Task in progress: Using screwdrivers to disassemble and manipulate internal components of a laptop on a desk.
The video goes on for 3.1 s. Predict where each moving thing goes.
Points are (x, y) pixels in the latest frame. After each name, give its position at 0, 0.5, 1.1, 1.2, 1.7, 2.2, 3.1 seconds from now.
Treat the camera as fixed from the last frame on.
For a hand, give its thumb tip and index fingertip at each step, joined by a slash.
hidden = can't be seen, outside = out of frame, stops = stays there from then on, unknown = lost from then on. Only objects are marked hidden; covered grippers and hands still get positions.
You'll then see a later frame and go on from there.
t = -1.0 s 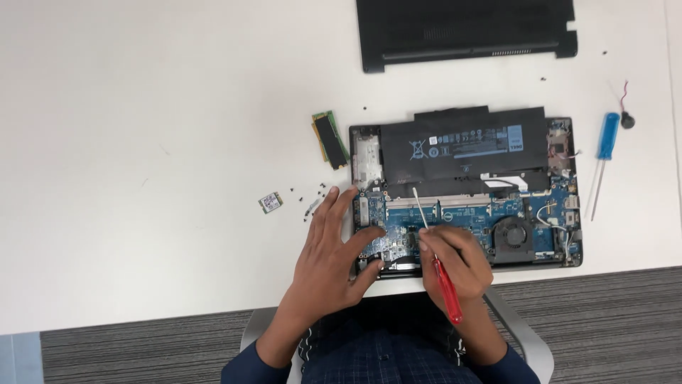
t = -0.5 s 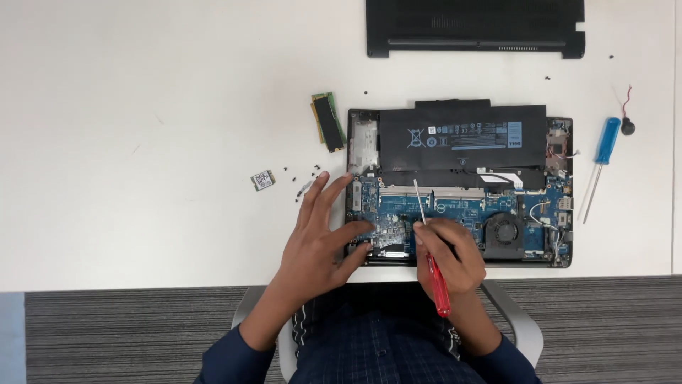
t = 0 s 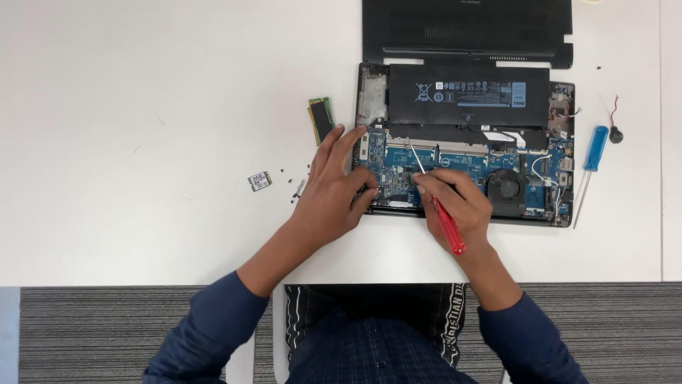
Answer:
red-handled screwdriver: (439, 207) (443, 196) (469, 142) (466, 143) (450, 154) (454, 146) (434, 122)
left hand: (373, 194)/(367, 190) (378, 192)/(370, 191) (372, 183)/(367, 185) (372, 184)/(367, 184) (371, 182)/(365, 183) stops
right hand: (420, 185)/(417, 175) (419, 176)/(420, 165) (440, 155)/(432, 156) (434, 158)/(429, 155) (414, 164)/(419, 158) (422, 166)/(418, 161) (432, 145)/(445, 161)

